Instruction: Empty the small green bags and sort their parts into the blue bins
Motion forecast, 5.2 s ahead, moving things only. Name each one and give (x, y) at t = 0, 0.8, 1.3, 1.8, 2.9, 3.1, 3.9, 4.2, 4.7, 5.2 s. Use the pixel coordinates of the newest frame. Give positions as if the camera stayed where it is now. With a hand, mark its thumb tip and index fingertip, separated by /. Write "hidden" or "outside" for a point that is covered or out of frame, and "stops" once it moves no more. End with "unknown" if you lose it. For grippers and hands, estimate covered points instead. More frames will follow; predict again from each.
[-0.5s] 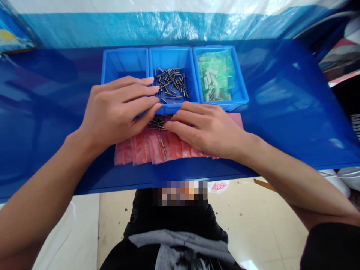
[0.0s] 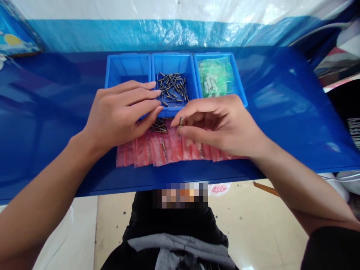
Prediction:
small dark metal pin: (165, 149) (165, 149) (169, 139) (176, 123) hidden hidden hidden hidden hidden hidden
right hand: (179, 130)/(174, 129) (172, 148)/(166, 148) (166, 149)/(158, 147) (180, 121)/(184, 120) (173, 136)/(161, 133) (170, 137)/(167, 136) (174, 122)/(165, 120) (198, 98)/(189, 105) (174, 133)/(167, 133) (186, 105)/(187, 104)

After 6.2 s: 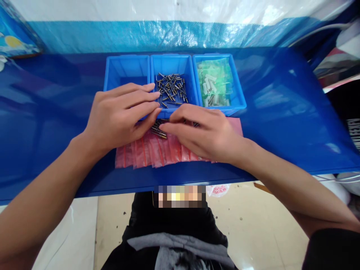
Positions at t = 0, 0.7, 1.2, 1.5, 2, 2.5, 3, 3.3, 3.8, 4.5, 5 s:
small dark metal pin: hidden hidden hidden hidden (185, 102) (185, 102) (196, 103) (205, 105) hidden hidden hidden
left hand: (156, 114)/(162, 109) (158, 115)/(163, 108) (156, 116)/(164, 109) (157, 117)/(163, 108) (157, 117)/(163, 109) (157, 115)/(162, 110) (155, 116)/(163, 108) (156, 117)/(164, 109) (156, 116)/(164, 110) (155, 116)/(169, 110) (155, 118)/(171, 111)
right hand: (175, 129)/(165, 130) (183, 125)/(175, 130) (182, 125)/(179, 130) (181, 123)/(187, 128) (187, 117)/(183, 98) (192, 103)/(185, 97) (199, 111)/(192, 76) (197, 120)/(181, 87) (176, 142)/(167, 140) (170, 138)/(169, 140) (165, 130)/(157, 133)

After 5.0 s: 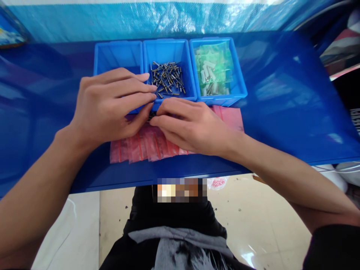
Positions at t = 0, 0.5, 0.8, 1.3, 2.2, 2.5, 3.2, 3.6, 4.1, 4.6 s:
small dark metal pin: hidden (169, 126) (169, 126) (168, 120) (165, 109) (168, 98) (167, 94) (172, 90) (177, 42) hidden
left hand: (149, 109)/(166, 100) (148, 107)/(159, 100) stops
right hand: (160, 121)/(152, 126) (178, 90)/(169, 90) (177, 88)/(172, 87) (171, 127)/(161, 130) (170, 115)/(160, 102) (171, 112)/(169, 106) (173, 105)/(174, 100) (174, 104)/(177, 95) (185, 93)/(176, 81) (182, 110)/(175, 121)

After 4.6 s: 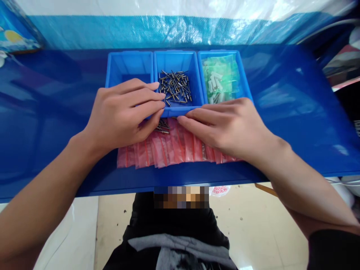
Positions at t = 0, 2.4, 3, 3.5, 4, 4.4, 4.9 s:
small dark metal pin: hidden hidden (199, 108) (185, 104) hidden hidden hidden

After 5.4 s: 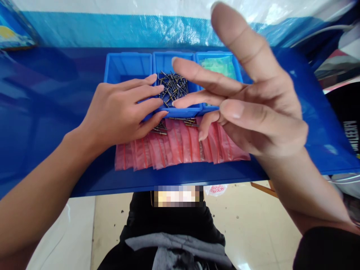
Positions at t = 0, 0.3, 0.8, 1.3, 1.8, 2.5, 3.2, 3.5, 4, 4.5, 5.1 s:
left hand: (160, 115)/(162, 106) (161, 114)/(165, 105) (157, 112)/(163, 106) (158, 107)/(162, 103) (159, 109)/(161, 105) (158, 108)/(162, 103) (158, 108)/(161, 105) (158, 109)/(163, 104) (159, 108)/(162, 104) (162, 113)/(162, 106) (162, 113)/(165, 108)
right hand: (215, 114)/(205, 36) (180, 133)/(172, 133) (169, 141)/(166, 139) (167, 136)/(167, 138) (184, 120)/(173, 110) (174, 133)/(165, 132) (169, 137)/(168, 139) (167, 133)/(163, 135) (181, 129)/(172, 101) (191, 116)/(179, 91) (164, 140)/(156, 140)

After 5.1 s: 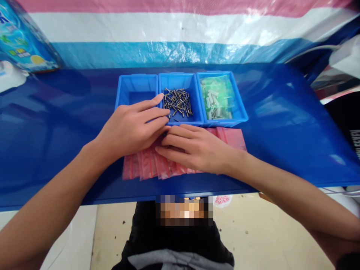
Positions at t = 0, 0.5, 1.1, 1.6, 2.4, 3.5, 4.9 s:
left hand: (168, 126)/(170, 122) (165, 129)/(171, 124) (167, 128)/(169, 122) (167, 126)/(168, 122) (167, 126)/(169, 121) (169, 122)/(165, 123) (172, 104)/(168, 98)
right hand: (169, 151)/(162, 151) (185, 132)/(184, 132) (179, 153)/(164, 152) (169, 147)/(166, 149) (178, 146)/(165, 145) (168, 148)/(163, 146) (201, 113)/(187, 107)

